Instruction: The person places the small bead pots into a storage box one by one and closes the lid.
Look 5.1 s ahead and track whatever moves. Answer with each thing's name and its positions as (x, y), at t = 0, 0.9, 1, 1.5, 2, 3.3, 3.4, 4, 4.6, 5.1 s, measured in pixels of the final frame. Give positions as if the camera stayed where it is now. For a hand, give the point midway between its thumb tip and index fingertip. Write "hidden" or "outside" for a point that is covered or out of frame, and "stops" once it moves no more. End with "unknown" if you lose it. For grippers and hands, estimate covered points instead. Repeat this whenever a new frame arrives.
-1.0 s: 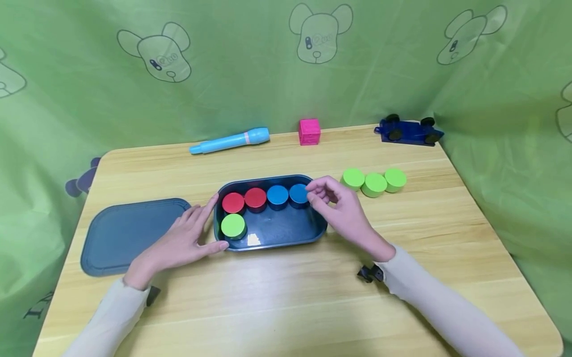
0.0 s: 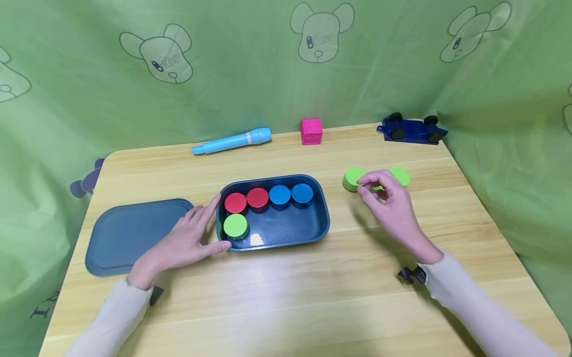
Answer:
green bead pot: (400, 177) (400, 177) (400, 177) (398, 178) (399, 180) (406, 172) (402, 172) (366, 182) (314, 198) (282, 212)
right hand: (372, 186) (416, 177) (417, 175) (413, 178) (413, 179) (419, 173) (416, 173) (379, 183) (327, 199) (296, 212)

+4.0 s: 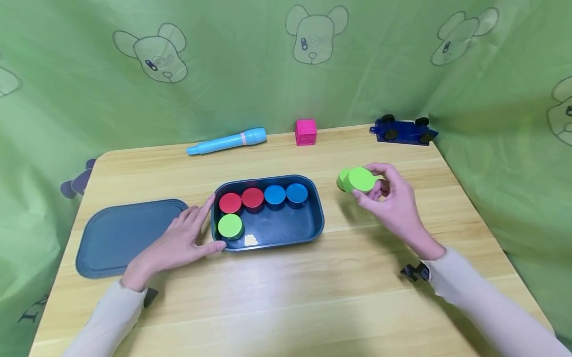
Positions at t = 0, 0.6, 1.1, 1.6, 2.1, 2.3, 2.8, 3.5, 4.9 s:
green bead pot: (360, 181) (309, 197) (277, 211) (263, 222) (258, 222) stops
right hand: (372, 182) (321, 198) (291, 212) (277, 222) (275, 221) (276, 220) (278, 216) (292, 208) (369, 184)

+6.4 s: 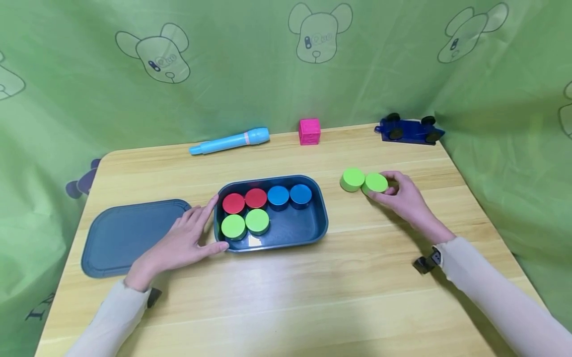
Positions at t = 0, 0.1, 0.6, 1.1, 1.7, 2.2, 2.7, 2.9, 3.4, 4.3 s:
green bead pot: (375, 184) (375, 185) (386, 180) (371, 176) (329, 189) (296, 206) (283, 217) stops
right hand: (387, 184) (388, 185) (398, 179) (382, 177) (342, 190) (309, 206) (298, 217) (297, 218) (298, 218) (307, 213)

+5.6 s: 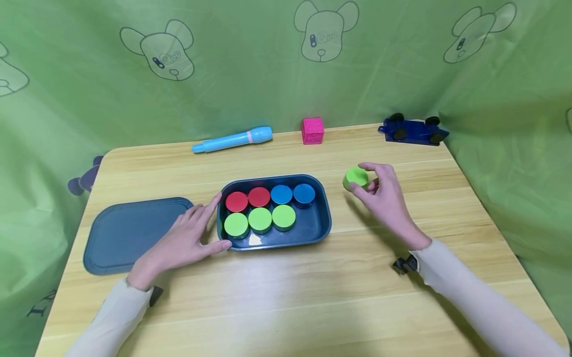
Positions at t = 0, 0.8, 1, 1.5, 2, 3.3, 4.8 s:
green bead pot: (356, 178) (356, 179) (355, 180) (354, 182) (348, 185) (316, 206) (307, 216)
right hand: (367, 176) (370, 177) (370, 178) (369, 180) (364, 185) (330, 205) (322, 218)

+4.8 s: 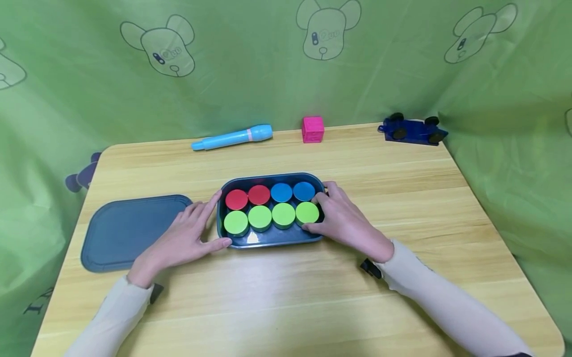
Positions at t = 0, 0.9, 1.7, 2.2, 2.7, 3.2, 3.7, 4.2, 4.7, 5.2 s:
dark blue box lid: (138, 232) (138, 232) (140, 233) (146, 231) (148, 228) (143, 223) (141, 206) (182, 182) (245, 180) hidden
left hand: (240, 215) (223, 215) (113, 223) (116, 233) (117, 232) (104, 223) (97, 211) (137, 185) (198, 174) unknown
right hand: (322, 216) (328, 200) (330, 203) unknown

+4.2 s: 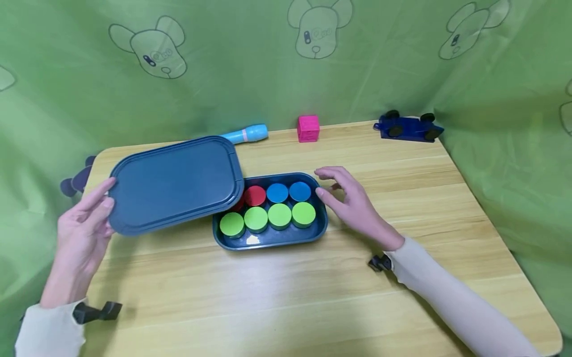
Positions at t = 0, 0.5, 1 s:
dark blue box lid: (176, 184) (239, 182) hidden
left hand: (130, 189) (192, 176) unknown
right hand: (329, 181) (318, 164) unknown

